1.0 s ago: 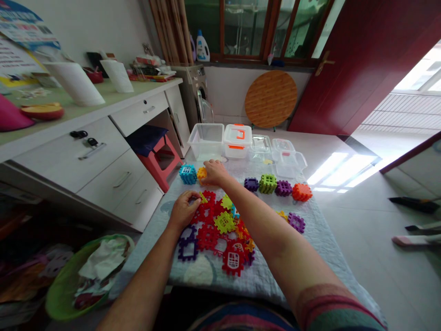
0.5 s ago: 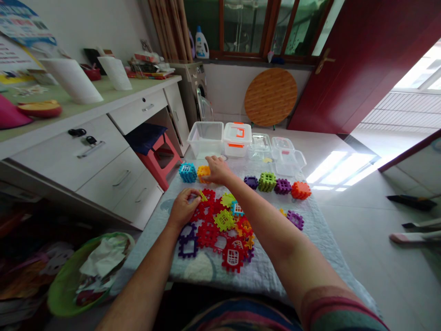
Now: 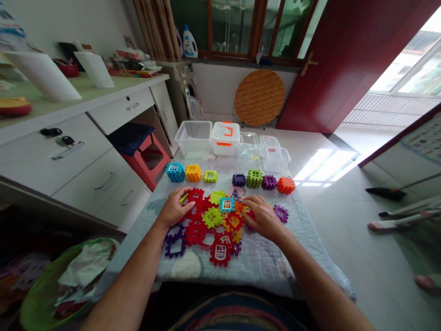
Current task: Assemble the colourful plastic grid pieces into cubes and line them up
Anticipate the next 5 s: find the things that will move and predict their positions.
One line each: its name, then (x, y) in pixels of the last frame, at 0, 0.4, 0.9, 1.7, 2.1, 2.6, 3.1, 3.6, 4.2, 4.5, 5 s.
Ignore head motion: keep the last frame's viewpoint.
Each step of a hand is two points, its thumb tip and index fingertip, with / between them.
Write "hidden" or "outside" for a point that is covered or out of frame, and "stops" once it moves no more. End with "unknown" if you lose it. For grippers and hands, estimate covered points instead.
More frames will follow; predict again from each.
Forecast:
red lattice piece stack: (196, 195) (196, 195) (196, 195) (196, 195) (196, 193) (190, 191) (188, 197) (190, 199) (188, 201) (188, 200) (197, 187)
lime green triangle piece: (183, 199) (181, 203) (177, 209) stops
blue and white window piece: (227, 204) (227, 204) (227, 204) (231, 200) (233, 198) (237, 199) stops
left hand: (194, 202)/(193, 191) (188, 195)/(190, 194) (183, 191)/(181, 188) (193, 199)/(199, 193) (193, 201)/(200, 190) (191, 195)/(193, 191) (191, 204)/(194, 190) (191, 202)/(194, 193) (187, 207)/(190, 192) (190, 207)/(192, 192) (200, 194)/(201, 178)
right hand: (245, 212)/(240, 207) (261, 208)/(257, 209) (263, 212)/(258, 214) (212, 223)/(206, 209) (235, 213)/(230, 208) (265, 208)/(261, 206) (269, 208)/(265, 207) stops

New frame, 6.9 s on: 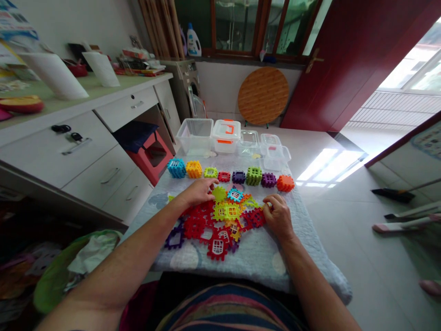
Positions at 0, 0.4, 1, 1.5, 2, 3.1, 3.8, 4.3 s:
red cutout piece stack: hidden hidden hidden (195, 199) (186, 204) (187, 191) (190, 194) (188, 197)
left hand: (213, 197)/(219, 185) (209, 190)/(211, 189) (196, 190)/(198, 191) (196, 202)/(205, 198) (187, 211)/(195, 199) (184, 192)/(191, 191) (188, 196)/(191, 196) (190, 208)/(189, 193)

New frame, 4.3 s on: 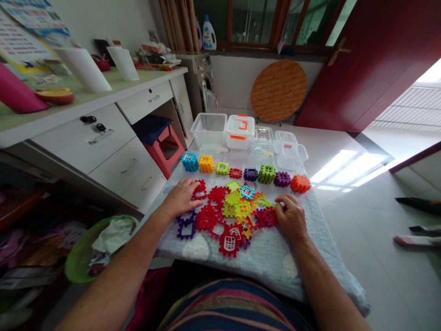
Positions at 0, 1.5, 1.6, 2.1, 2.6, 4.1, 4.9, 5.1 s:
red cutout piece stack: (200, 190) (198, 184) (199, 185) (199, 184) (231, 169) (236, 171) stops
left hand: (201, 201)/(201, 186) (198, 191)/(204, 183) (198, 190)/(204, 184) (197, 190)/(202, 185) (230, 176)/(233, 168) (213, 195)/(221, 185) (210, 225)/(218, 214) (210, 212)/(215, 213)
right hand: (280, 204)/(275, 204) (287, 201)/(284, 202) stops

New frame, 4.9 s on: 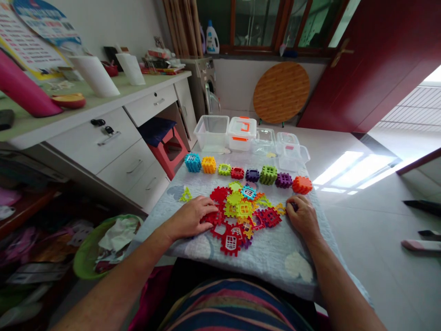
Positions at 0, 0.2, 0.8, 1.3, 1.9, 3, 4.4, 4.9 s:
red grid piece stack: (210, 218) (209, 218) (204, 187) (205, 186) (205, 186) (204, 186) (239, 170) (239, 170)
red open frame piece: hidden hidden hidden hidden (199, 206) (205, 221) stops
left hand: (213, 224)/(220, 214) (213, 212)/(217, 213) (204, 183)/(206, 177) (213, 202)/(216, 197) (202, 211)/(204, 197) (204, 193)/(207, 184) (235, 176)/(240, 167) (236, 177)/(239, 171)

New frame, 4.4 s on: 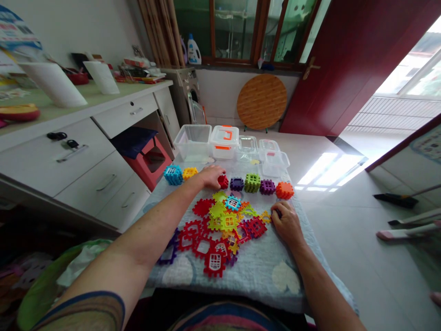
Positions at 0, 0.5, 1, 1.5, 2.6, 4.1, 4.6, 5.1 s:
solid red square pieces: (202, 207) (202, 207) (202, 207) (202, 207) (194, 203) (194, 207) (189, 211) (196, 204)
left hand: (219, 187)/(224, 176) (220, 187)/(223, 181) (222, 188)/(224, 182) (217, 185)/(222, 168) (199, 207)/(198, 209) (183, 213)/(188, 208) (190, 221)/(188, 209) (199, 212)/(196, 200)

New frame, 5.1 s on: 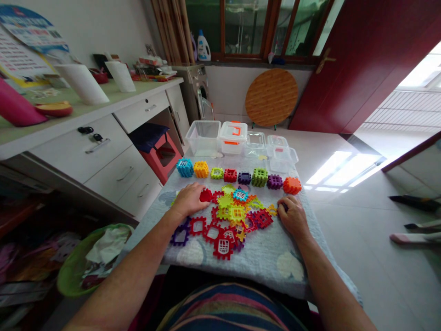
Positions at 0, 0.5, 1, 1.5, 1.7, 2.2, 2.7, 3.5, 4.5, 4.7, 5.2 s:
solid red square pieces: (205, 195) (205, 195) (212, 186) (231, 170) stops
dark purple frame pieces: (181, 234) (181, 234) (181, 234) (181, 234) (181, 234) (181, 234) (181, 234) (185, 210) (196, 205) (202, 211) (201, 210)
red open frame piece: (198, 226) (198, 226) (198, 226) (198, 226) (198, 226) (198, 226) (198, 226) (205, 207) (205, 209) hidden hidden
left hand: (208, 202)/(206, 191) (208, 203)/(204, 192) (213, 192)/(213, 180) (226, 177)/(231, 169) (227, 177)/(231, 171) (228, 180)/(232, 171) (198, 207)/(199, 189) (194, 206)/(192, 195) (197, 208)/(196, 207) (209, 220)/(204, 206) (194, 217)/(205, 199)

